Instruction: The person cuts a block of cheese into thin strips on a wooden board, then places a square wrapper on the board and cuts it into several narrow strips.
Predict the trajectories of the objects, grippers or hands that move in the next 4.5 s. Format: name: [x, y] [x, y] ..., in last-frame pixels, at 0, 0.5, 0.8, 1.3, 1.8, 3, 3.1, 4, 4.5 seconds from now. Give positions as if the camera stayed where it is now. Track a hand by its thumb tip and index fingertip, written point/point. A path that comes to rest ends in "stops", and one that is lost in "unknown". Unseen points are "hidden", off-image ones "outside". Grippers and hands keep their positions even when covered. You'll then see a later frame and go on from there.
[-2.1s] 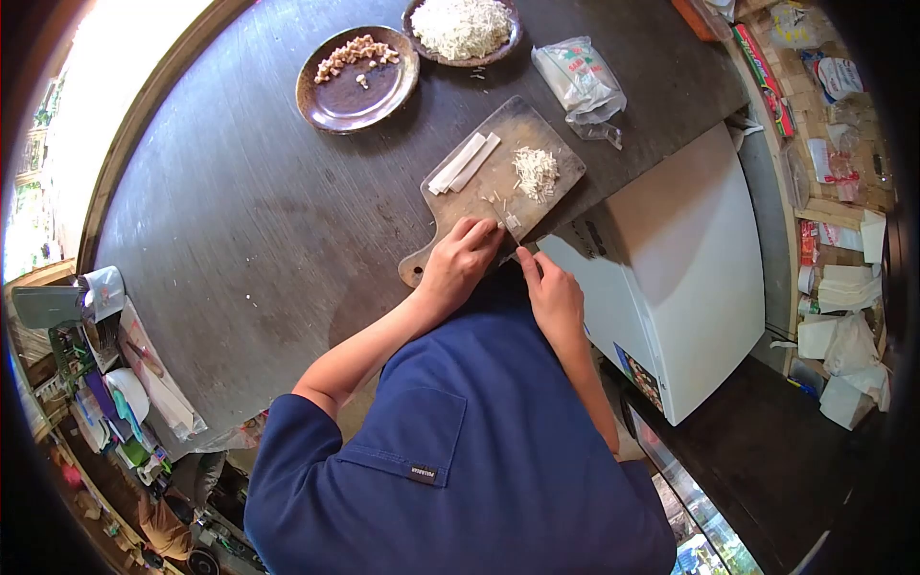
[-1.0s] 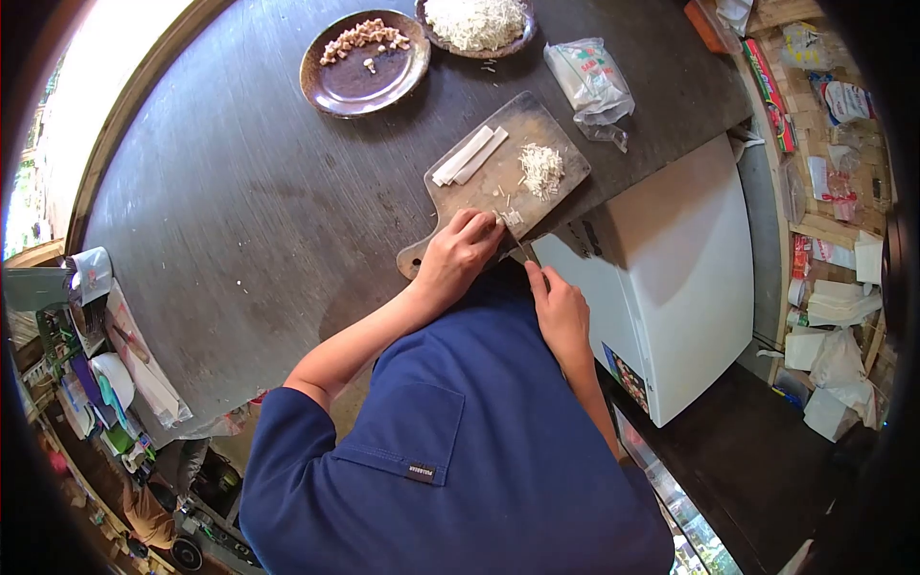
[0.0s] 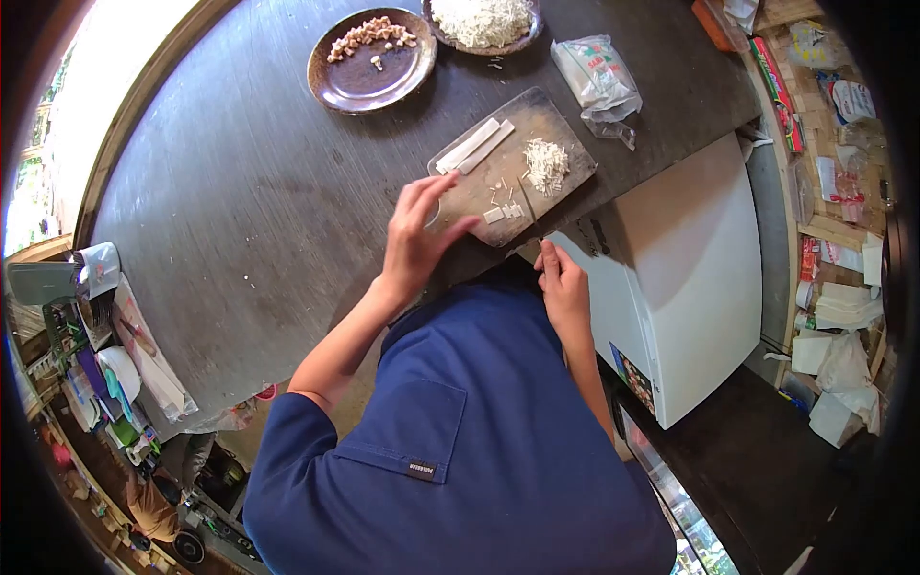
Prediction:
small kitchen knife: [536, 224] [549, 232] [513, 232] [517, 223] [533, 231] [530, 226] [526, 227] [517, 224] [516, 224]
short cheese slice: [493, 216] [483, 204] [460, 201] [453, 198] [498, 216] [503, 210] [496, 212] [487, 211] [482, 211]
left hand: [477, 225]/[459, 175] [479, 215]/[475, 206] [455, 212]/[450, 200] [449, 209]/[446, 200] [492, 231]/[491, 212] [504, 244]/[505, 210] [494, 252]/[496, 214] [488, 228]/[484, 205] [480, 247]/[472, 199]
right hand: [544, 242]/[540, 270] [559, 243]/[560, 275] [529, 241]/[534, 273] [530, 231]/[530, 264] [544, 262]/[547, 244] [543, 273]/[538, 232] [543, 275]/[535, 234] [533, 268]/[522, 229] [532, 265]/[520, 226]

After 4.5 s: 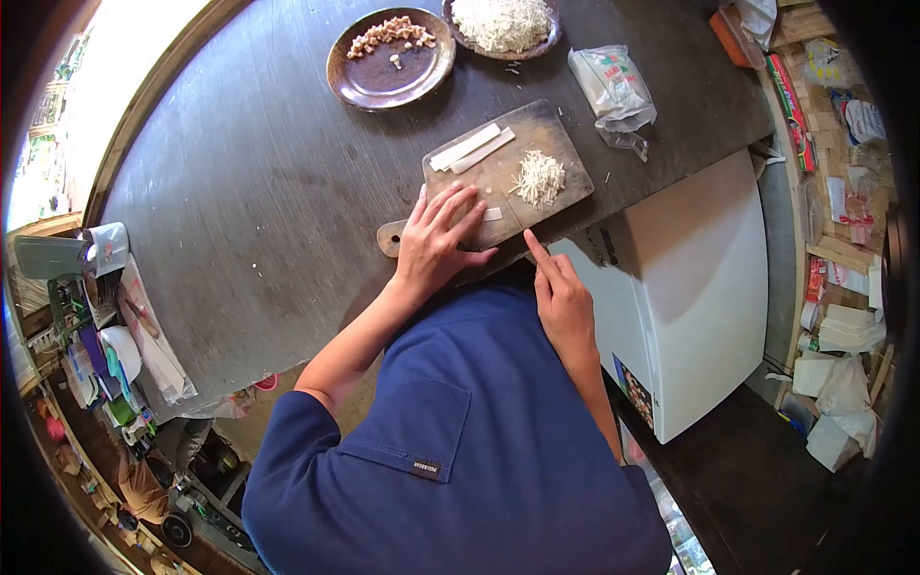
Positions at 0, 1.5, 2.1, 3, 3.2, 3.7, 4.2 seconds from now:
small kitchen knife: [525, 229] [521, 238] [524, 245] [525, 247] [526, 248] [517, 236] [513, 234]
left hand: [488, 250]/[482, 201] [490, 228]/[496, 217] [497, 234]/[500, 219] stops
right hand: [538, 271]/[528, 231] [537, 281]/[526, 241] [540, 286]/[528, 247] [540, 294]/[528, 253] [540, 295]/[530, 253] [532, 279]/[520, 237] [531, 278]/[516, 237]

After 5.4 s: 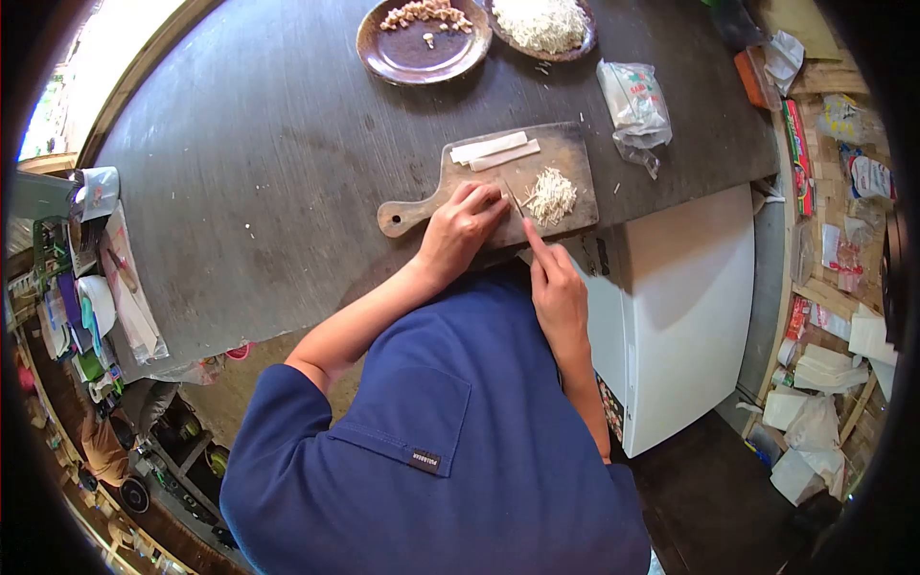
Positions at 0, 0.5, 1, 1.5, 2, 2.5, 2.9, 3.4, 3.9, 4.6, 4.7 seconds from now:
small kitchen knife: [522, 216] [520, 225] [525, 238] [520, 229] [516, 223] [519, 229] [523, 222] [532, 235] stops
right hand: [533, 262]/[526, 221] [530, 268]/[524, 228] [536, 283]/[529, 241] [533, 271]/[524, 230] [530, 269]/[522, 228] [531, 272]/[523, 232] [534, 264]/[528, 225] [539, 272]/[536, 237] [545, 287]/[541, 252] [541, 282]/[530, 247] [544, 280]/[535, 245]

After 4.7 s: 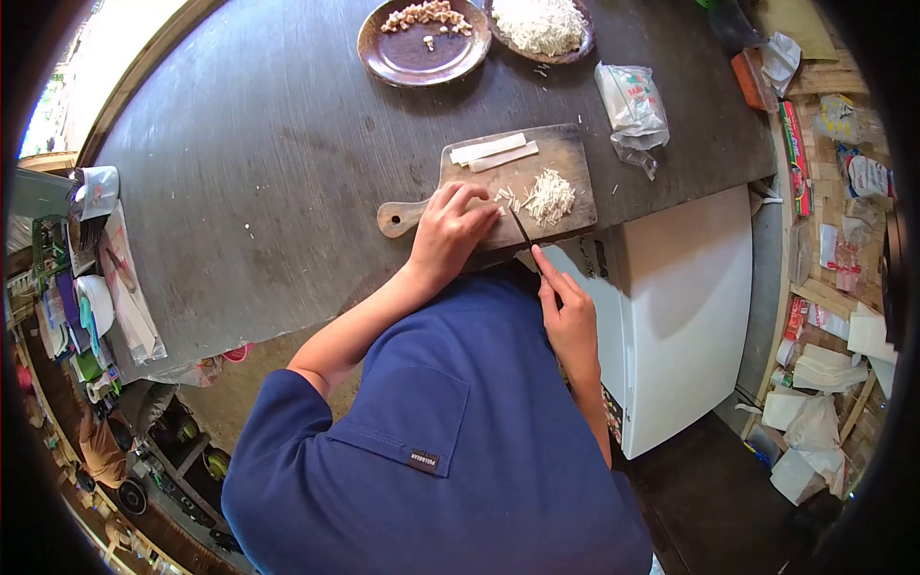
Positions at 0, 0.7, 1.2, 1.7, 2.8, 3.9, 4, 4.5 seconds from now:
thin cheese slice: [484, 148] [484, 148] [484, 148] [484, 148] [506, 144] [503, 212] [505, 211] [506, 204]
left hand: [492, 218]/[493, 209] [490, 222]/[499, 212] [492, 219]/[497, 210] [486, 208]/[490, 197] [490, 154]/[489, 144] [486, 233]/[497, 214] [488, 237]/[498, 220] [492, 231]/[508, 210]

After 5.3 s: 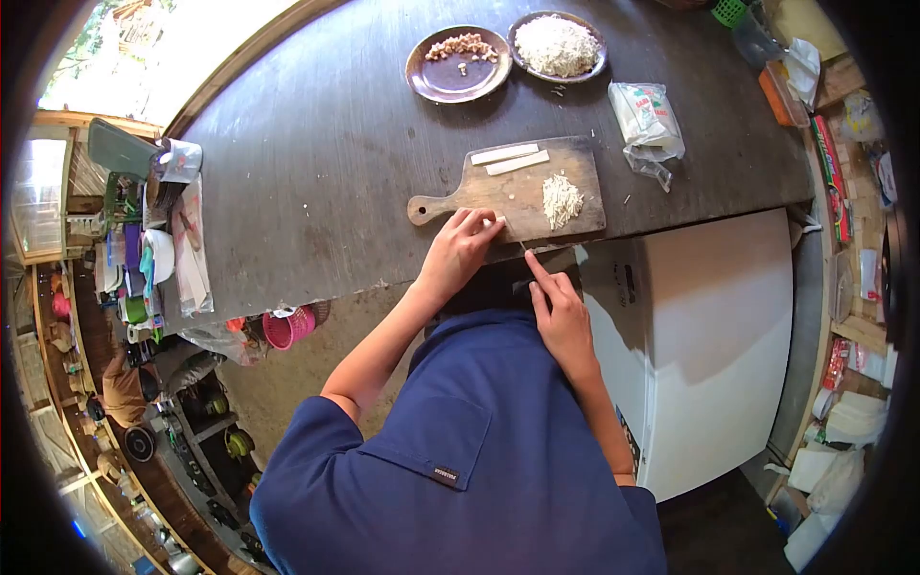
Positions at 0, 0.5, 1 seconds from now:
right hand: [533, 287]/[529, 252] [509, 285]/[515, 250] [504, 293]/[514, 263]

